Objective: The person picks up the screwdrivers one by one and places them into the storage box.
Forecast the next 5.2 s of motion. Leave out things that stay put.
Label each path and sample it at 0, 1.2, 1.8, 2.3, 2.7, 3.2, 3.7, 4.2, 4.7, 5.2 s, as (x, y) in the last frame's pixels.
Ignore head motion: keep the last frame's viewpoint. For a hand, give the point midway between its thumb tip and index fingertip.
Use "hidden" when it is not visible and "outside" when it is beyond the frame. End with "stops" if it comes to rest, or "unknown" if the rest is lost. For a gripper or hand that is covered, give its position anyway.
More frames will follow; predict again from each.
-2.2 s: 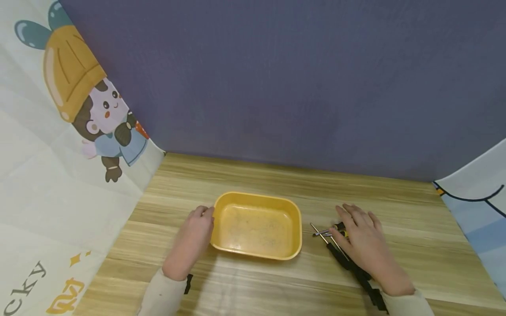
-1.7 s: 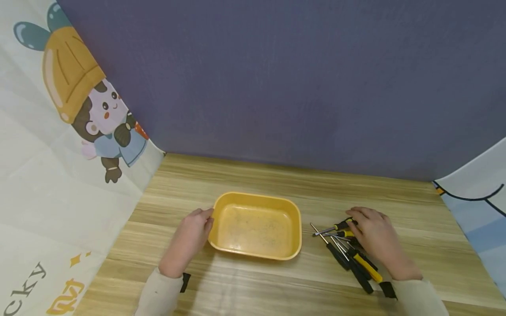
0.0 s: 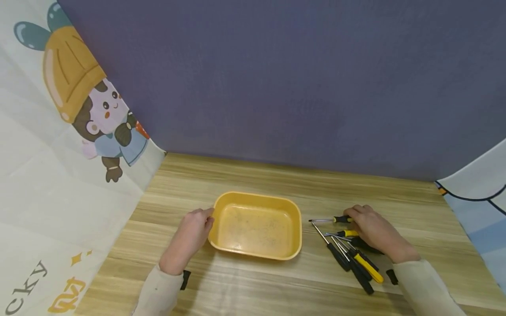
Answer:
small black screwdriver: (338, 219) (266, 204) (251, 209) (252, 213) stops
right hand: (350, 221) (284, 211) (265, 211) (265, 210) (269, 209) (291, 214) (334, 223) (368, 244) (374, 250) (372, 251)

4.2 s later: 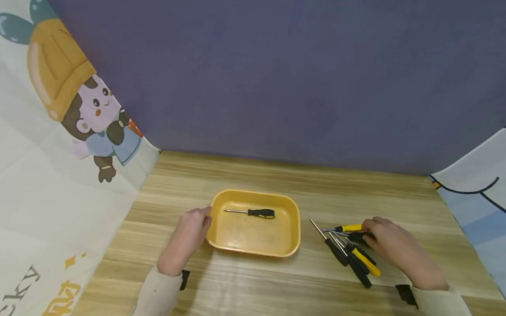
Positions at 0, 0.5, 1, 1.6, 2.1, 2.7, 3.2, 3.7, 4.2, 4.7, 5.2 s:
thick-handled black screwdriver: (356, 238) (358, 237) (358, 238) (358, 237) (340, 222) (282, 201) (250, 204) (247, 214) stops
right hand: (367, 240) (372, 246) (370, 247) (371, 244) (353, 231) (297, 209) (264, 212) (260, 220) (264, 214) (288, 211) (338, 216)

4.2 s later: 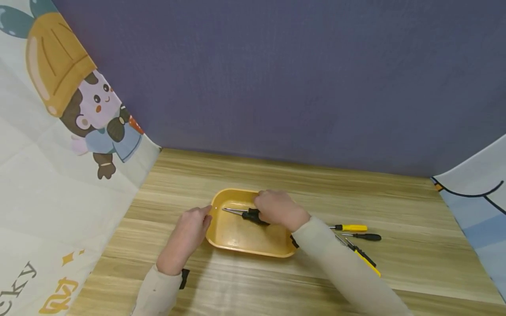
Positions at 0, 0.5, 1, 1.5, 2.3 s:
right hand: (264, 213) (288, 212) (339, 218) (350, 231) (350, 228)

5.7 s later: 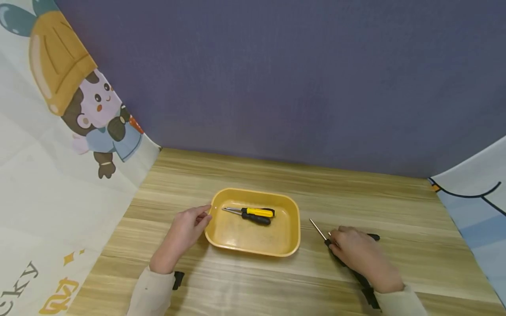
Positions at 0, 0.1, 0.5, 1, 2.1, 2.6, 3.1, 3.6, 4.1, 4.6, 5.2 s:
slim black screwdriver: (327, 242) (327, 242) (327, 241) (327, 241) (293, 208) (243, 211) (240, 225) (242, 223) (247, 224) stops
right hand: (336, 250) (335, 250) (333, 249) (334, 249) (300, 213) (255, 213) (249, 224) (250, 221) (256, 219) (288, 221) (335, 232)

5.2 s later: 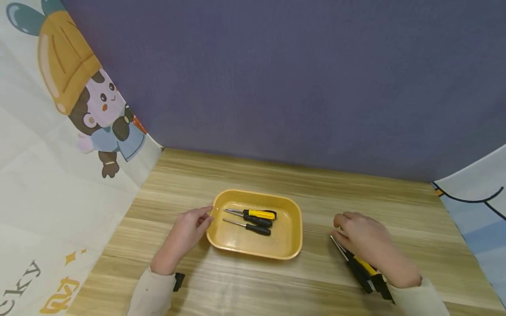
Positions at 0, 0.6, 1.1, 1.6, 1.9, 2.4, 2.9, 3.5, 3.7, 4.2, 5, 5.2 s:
yellow-handled screwdriver: (359, 259) (359, 259) (356, 256) (356, 255) (355, 255) (354, 251) (321, 224) (268, 211) (260, 212) (252, 219) (247, 248) (247, 248)
right hand: (338, 237) (364, 259) (364, 265) (363, 266) (363, 266) (360, 259) (330, 231) (280, 216) (273, 217) (263, 223) (262, 219) (265, 219)

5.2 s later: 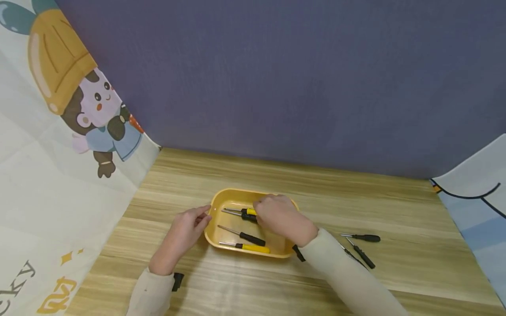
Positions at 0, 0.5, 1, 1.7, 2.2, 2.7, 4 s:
long black screwdriver: (349, 266) (349, 266) (349, 266) (349, 266) (347, 263) (344, 256) (259, 218)
right hand: (263, 218) (284, 224) (320, 236) (350, 264) (353, 270) (351, 265) (268, 221)

